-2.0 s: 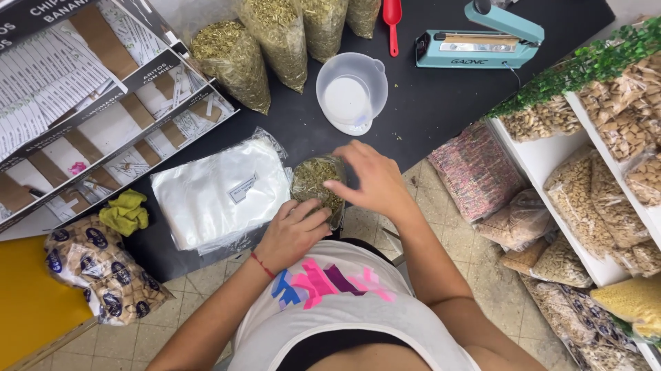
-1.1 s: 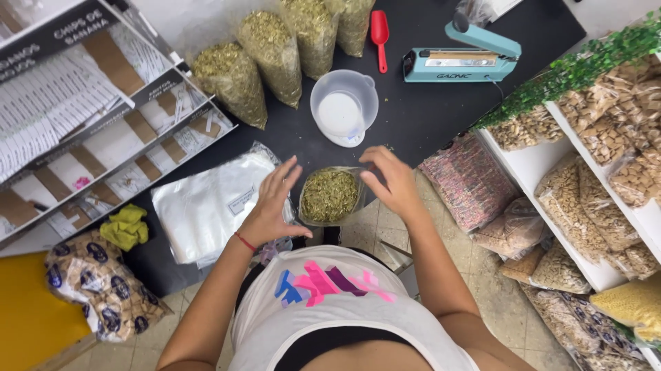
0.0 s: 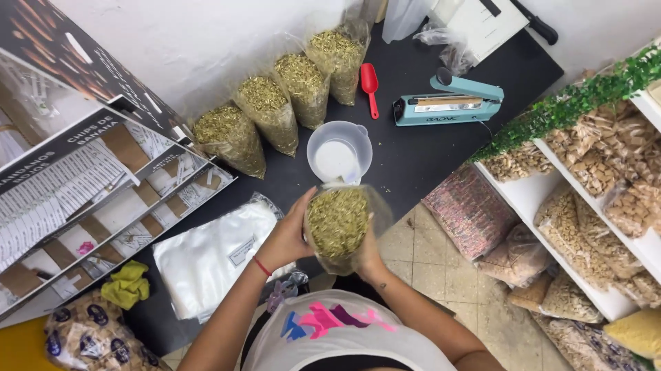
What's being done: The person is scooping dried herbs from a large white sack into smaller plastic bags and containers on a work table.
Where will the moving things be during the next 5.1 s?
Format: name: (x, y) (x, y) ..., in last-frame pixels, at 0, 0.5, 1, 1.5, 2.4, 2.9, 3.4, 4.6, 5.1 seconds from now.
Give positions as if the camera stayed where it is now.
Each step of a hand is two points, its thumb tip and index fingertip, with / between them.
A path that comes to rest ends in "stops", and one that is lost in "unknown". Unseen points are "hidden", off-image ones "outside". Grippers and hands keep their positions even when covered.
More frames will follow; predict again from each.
clear plastic bag of dried herbs: (340, 224) (378, 230) (369, 239) (365, 240) (365, 242) (365, 241) (357, 247) (351, 204) (352, 135)
left hand: (328, 256)/(317, 186) (361, 255)/(356, 198) (345, 261)/(348, 205) (329, 208)/(332, 186) (319, 189)/(319, 190) (333, 249)/(345, 204) (338, 274)/(346, 211) (332, 238)/(333, 176) (331, 170)/(337, 108)
right hand: (375, 210)/(351, 214) (389, 204)/(374, 204) (413, 218)/(379, 204) (404, 205)/(358, 208) (401, 207)/(360, 208) (400, 217)/(375, 213) (387, 228)/(370, 234) (340, 239)/(368, 199) (339, 166)/(370, 134)

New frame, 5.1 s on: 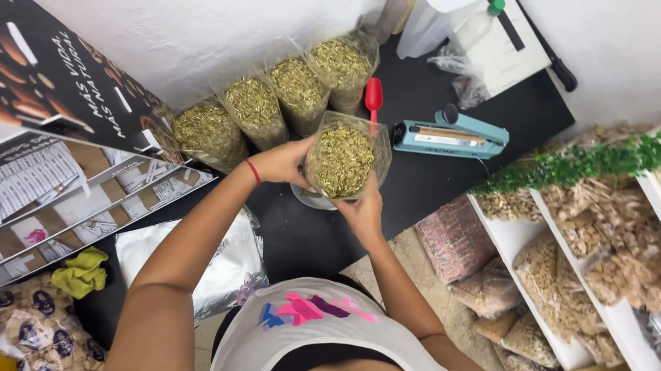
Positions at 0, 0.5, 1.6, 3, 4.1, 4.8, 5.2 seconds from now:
clear plastic bag of dried herbs: (344, 161) (334, 165) (340, 165) (332, 170) stops
left hand: (315, 194)/(333, 130) (308, 191)/(328, 138) (316, 200)/(317, 146) (294, 214)/(288, 165) (289, 296)/(291, 268) outside outside
right hand: (324, 192)/(363, 162) (325, 195)/(356, 161) (326, 199)/(356, 136) (374, 201)/(392, 170) (326, 284)/(331, 263) outside outside

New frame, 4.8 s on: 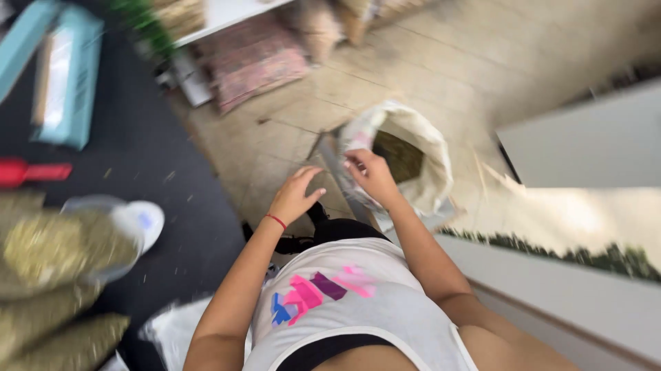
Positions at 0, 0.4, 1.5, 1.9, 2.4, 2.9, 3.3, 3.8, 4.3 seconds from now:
dark gray scoop: hidden (381, 162) (379, 161) (380, 161) (388, 159) (414, 174) (330, 151) outside outside
left hand: (324, 191)/(322, 169) (368, 168)/(374, 145) (366, 182)/(390, 147) (363, 178)/(387, 139) (363, 173)/(389, 127) (354, 172)/(378, 134) (256, 212)/(255, 181) (43, 319)/(4, 315) (36, 296)/(0, 289)
right hand: (346, 166)/(344, 155) (378, 188)/(387, 180) (379, 170)/(382, 166) (382, 170)/(386, 168) (405, 180)/(402, 178) (436, 192)/(429, 198) (366, 153)/(363, 159) (100, 129)/(117, 130) outside

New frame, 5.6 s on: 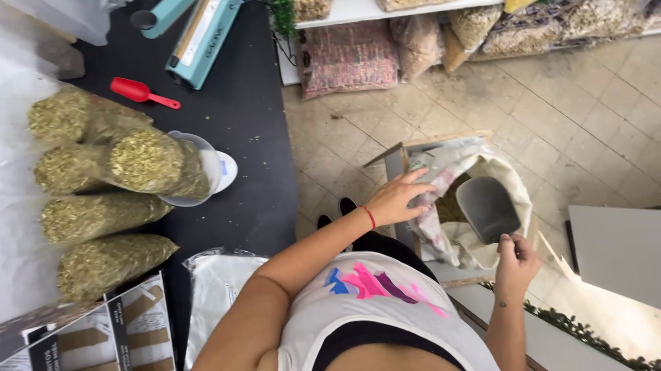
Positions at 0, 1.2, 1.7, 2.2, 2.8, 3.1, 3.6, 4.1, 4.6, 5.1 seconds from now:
clear plastic bag of dried herbs: (157, 164) (157, 164) (157, 164) (157, 164) (162, 147) (159, 148) (167, 148) (255, 146) (258, 145) (261, 142)
dark gray scoop: (489, 209) (278, 217) (259, 219) stops
left hand: (425, 210)/(435, 190) (273, 251)/(258, 238) (240, 244)/(224, 235) (147, 194)/(117, 181) (176, 154)/(155, 179) (158, 171)/(162, 184) (147, 185)/(151, 195) (249, 179)/(247, 184) (200, 145)/(219, 119) (218, 138)/(233, 135)
right hand: (503, 236)/(500, 241) (302, 207)/(307, 199) (281, 201)/(281, 191) (165, 104)/(155, 96) (118, 125)/(134, 101) (115, 109)/(128, 102) (138, 99)/(161, 99) (241, 108)/(254, 110) (271, 97)/(257, 102) (217, 106)/(245, 117)

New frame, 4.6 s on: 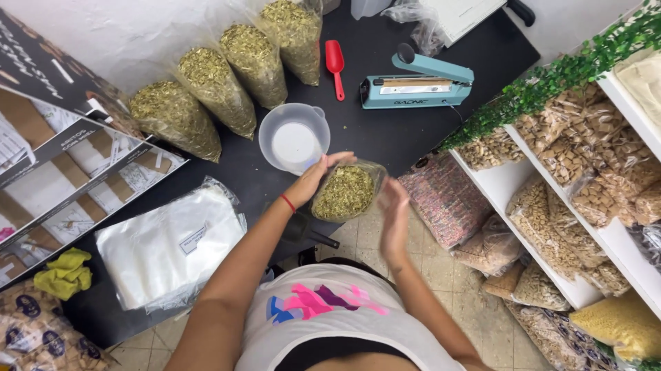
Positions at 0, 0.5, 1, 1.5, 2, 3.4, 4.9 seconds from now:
clear plastic bag of dried herbs: (346, 191) (351, 192) (356, 192) (360, 196) (322, 207) (224, 182) (179, 161)
left hand: (325, 153)/(353, 153) (338, 163)/(342, 166) (339, 162)/(344, 160) (334, 170)/(339, 168) (273, 183)/(282, 175) (184, 168)/(200, 173) (116, 188)/(137, 178)
right hand: (403, 193)/(386, 177) (376, 161)/(369, 174) (376, 162)/(362, 176) (371, 167)/(356, 180) (329, 181)/(313, 196) (235, 165)/(230, 179) (209, 171)/(223, 179)

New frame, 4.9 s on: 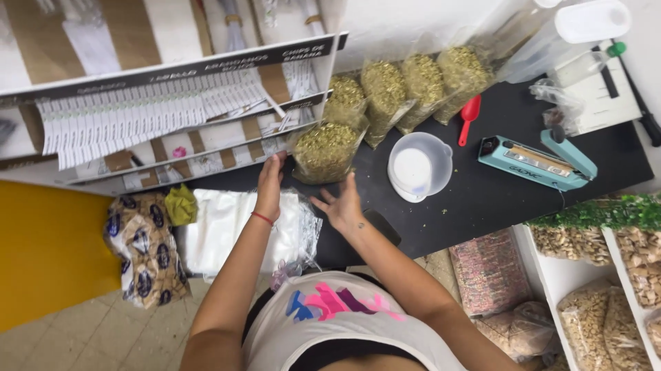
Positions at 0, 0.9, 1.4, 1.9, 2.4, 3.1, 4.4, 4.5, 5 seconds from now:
empty clear plastic bag: hidden (249, 231) (249, 231) (264, 238) (326, 224) (336, 233) (309, 233) (316, 234) (311, 228)
left hand: (275, 155)/(285, 151) (278, 271)/(280, 263) (268, 253)/(268, 255) (271, 260)/(268, 228) (254, 218)/(252, 210) (303, 223)/(301, 222) (305, 227)/(294, 229) (308, 239)/(304, 236) (296, 241)/(304, 214)
right hand: (353, 171)/(347, 179) (298, 244)/(294, 233) (300, 250)/(297, 234) (294, 224)/(291, 222) (398, 187)/(395, 188) (373, 225)/(392, 210) (335, 227)/(330, 227) (342, 223)/(336, 224) (328, 232)/(323, 216)

